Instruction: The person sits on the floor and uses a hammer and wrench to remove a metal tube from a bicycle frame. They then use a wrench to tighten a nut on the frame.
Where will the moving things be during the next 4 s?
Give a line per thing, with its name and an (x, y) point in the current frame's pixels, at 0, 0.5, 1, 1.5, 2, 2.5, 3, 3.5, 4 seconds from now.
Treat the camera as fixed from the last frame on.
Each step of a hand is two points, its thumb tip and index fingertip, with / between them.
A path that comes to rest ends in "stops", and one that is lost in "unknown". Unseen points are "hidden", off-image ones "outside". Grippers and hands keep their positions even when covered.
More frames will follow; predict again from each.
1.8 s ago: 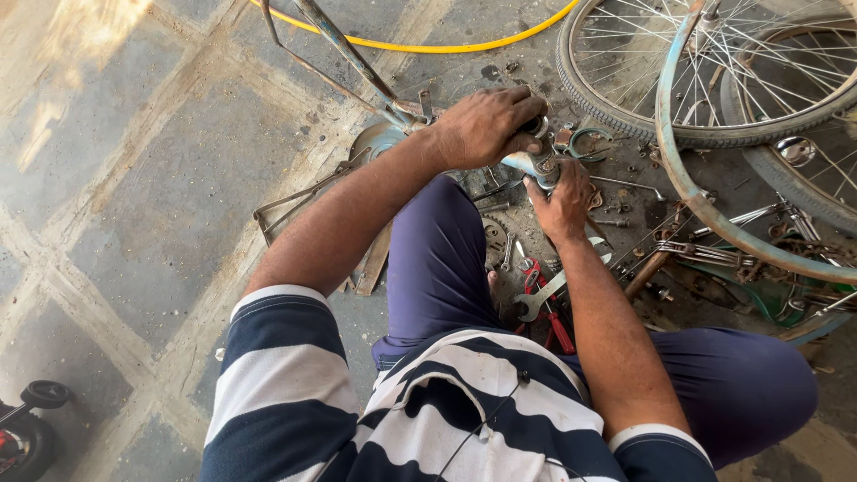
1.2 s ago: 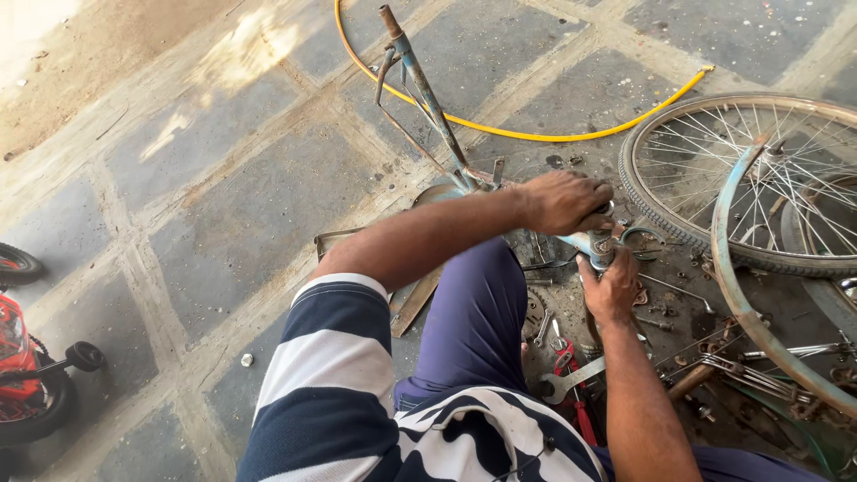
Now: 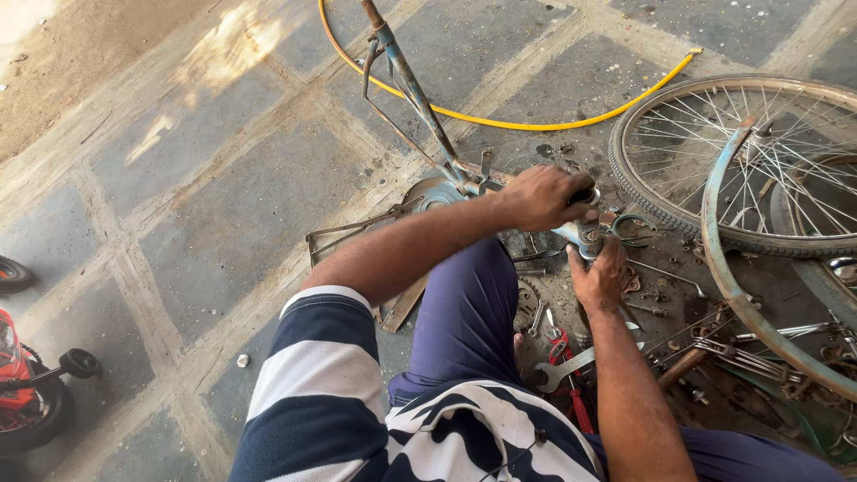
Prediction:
light blue rusty bicycle frame: (455, 163) (507, 178) (492, 165) (472, 150) (467, 161) (463, 167) stops
rusty bicycle fork with chrome crown: (593, 249) (613, 247) (601, 252) (588, 257) (587, 254) (591, 254) (589, 253) (593, 250) (597, 245)
chrome headset ring nut: (589, 195) (607, 197) (601, 198) (593, 199) (584, 200) hidden hidden hidden (592, 196)
left hand: (597, 217)/(580, 199) (557, 227)/(554, 231) (546, 268)/(538, 264) (582, 226)/(587, 183) (605, 218)/(573, 203) (610, 220)/(578, 196) (610, 220)/(592, 194) (611, 219)/(589, 200) (607, 214)/(593, 191)
right hand: (568, 248)/(596, 237) (585, 250)/(623, 238) unknown

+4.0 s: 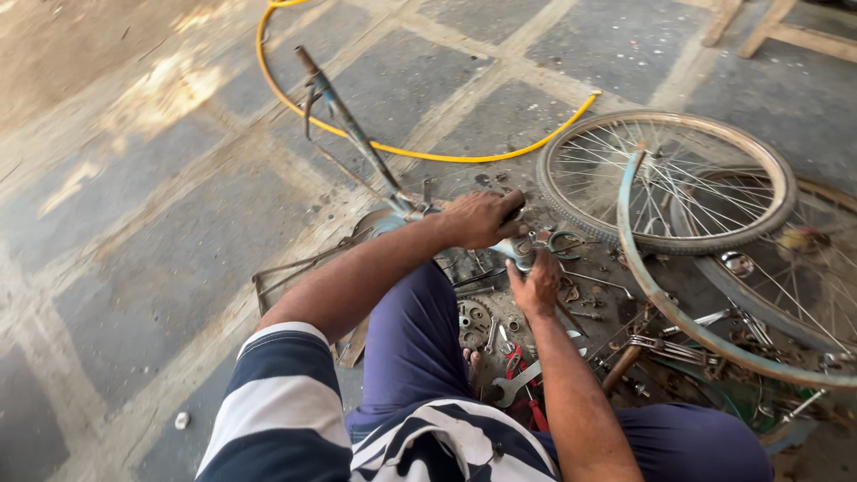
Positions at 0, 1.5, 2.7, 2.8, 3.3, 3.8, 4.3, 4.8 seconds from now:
light blue rusty bicycle frame: (404, 201) (391, 150) (385, 147) (390, 150) (403, 152) stops
rusty bicycle fork with chrome crown: (529, 261) (485, 227) (486, 235) (483, 233) (492, 238) (481, 239) (487, 242) (491, 243)
left hand: (526, 226)/(514, 208) (475, 107)/(475, 128) (465, 112)/(468, 126) (469, 115)/(471, 130) (463, 116)/(465, 132) (470, 123)/(471, 139) (462, 119)/(466, 135) (463, 120)/(465, 135)
right hand: (506, 264)/(533, 250) (458, 249)/(512, 198) (463, 263)/(514, 217) (459, 257)/(512, 223) (498, 238)/(499, 219) (457, 260)/(496, 242) (492, 246)/(499, 224) (472, 248)/(501, 252)

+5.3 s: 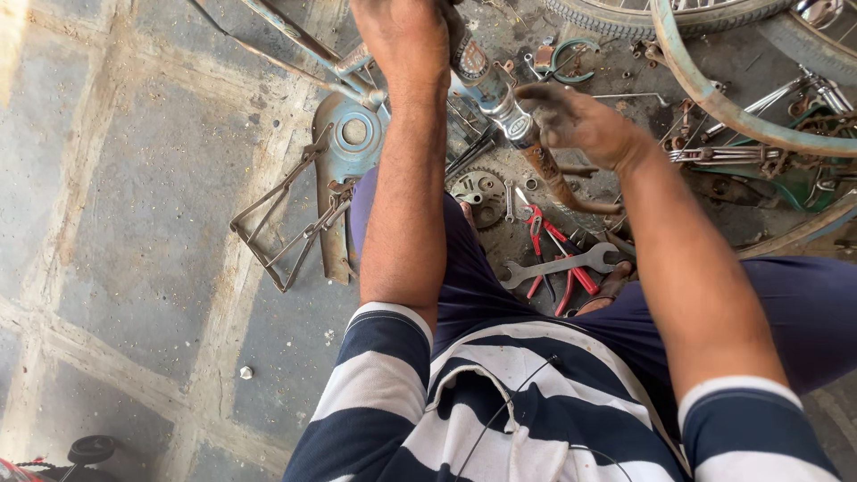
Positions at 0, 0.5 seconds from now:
right hand: (535, 149)/(520, 100) (497, 138)/(537, 128)

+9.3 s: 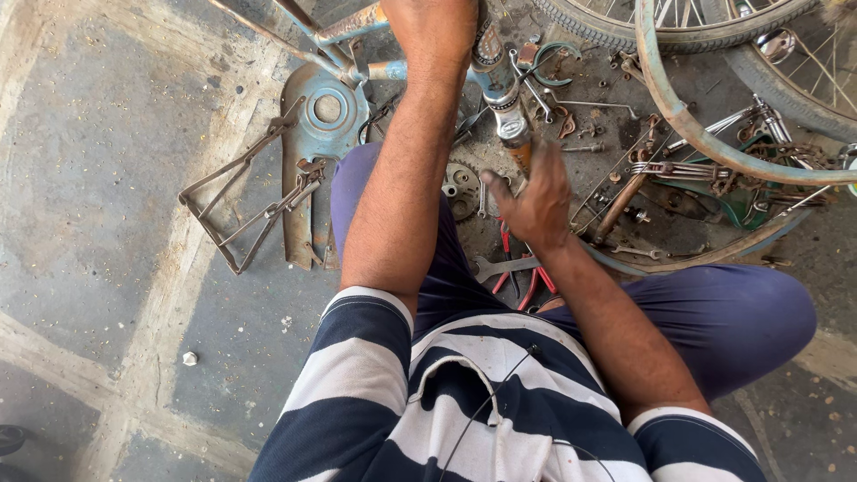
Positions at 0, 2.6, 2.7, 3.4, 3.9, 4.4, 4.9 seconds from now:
light blue rusty bicycle frame: hidden hidden hidden hidden (335, 89) (363, 83) (374, 63)
rusty bicycle fork with chrome crown: (514, 137) (509, 143) (509, 147) (540, 166) (609, 159) (616, 143) (590, 138)
right hand: (493, 172)/(527, 144) (486, 171)/(490, 166) (487, 176)/(490, 171) (517, 200)/(521, 202) (581, 186)/(583, 184) (582, 176)/(585, 179) (566, 172)/(581, 168)

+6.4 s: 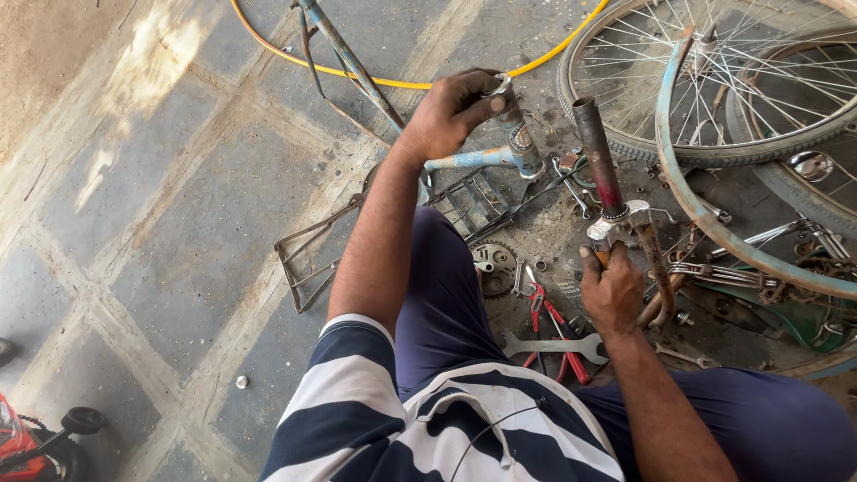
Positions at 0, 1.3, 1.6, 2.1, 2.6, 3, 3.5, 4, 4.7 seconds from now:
light blue rusty bicycle frame: (402, 134) (432, 158) (456, 149) (431, 121) (453, 115) (457, 113) (480, 120) (531, 135) (531, 135)
rusty bicycle fork with chrome crown: (616, 221) (619, 226) (631, 229) (701, 247) (713, 255) (721, 263) outside outside outside
chrome headset ring nut: (499, 84) (504, 71) (542, 61) (613, 75) (664, 86) (653, 118) (679, 144) (672, 218) (641, 268)
left hand: (503, 104)/(500, 95) (506, 84)/(509, 82) (537, 62)/(537, 64) (596, 63)/(618, 60) (655, 91)/(659, 89) (657, 120)/(653, 121) (681, 155)/(683, 146) (644, 228)/(668, 219) (625, 275)/(645, 272)
right hand: (582, 250)/(599, 250) (584, 250)/(604, 249) (592, 251)/(609, 252) (650, 257)/(670, 254) (662, 260)/(670, 266) (670, 268)/(680, 275) (846, 301)/outside outside (737, 475)/outside

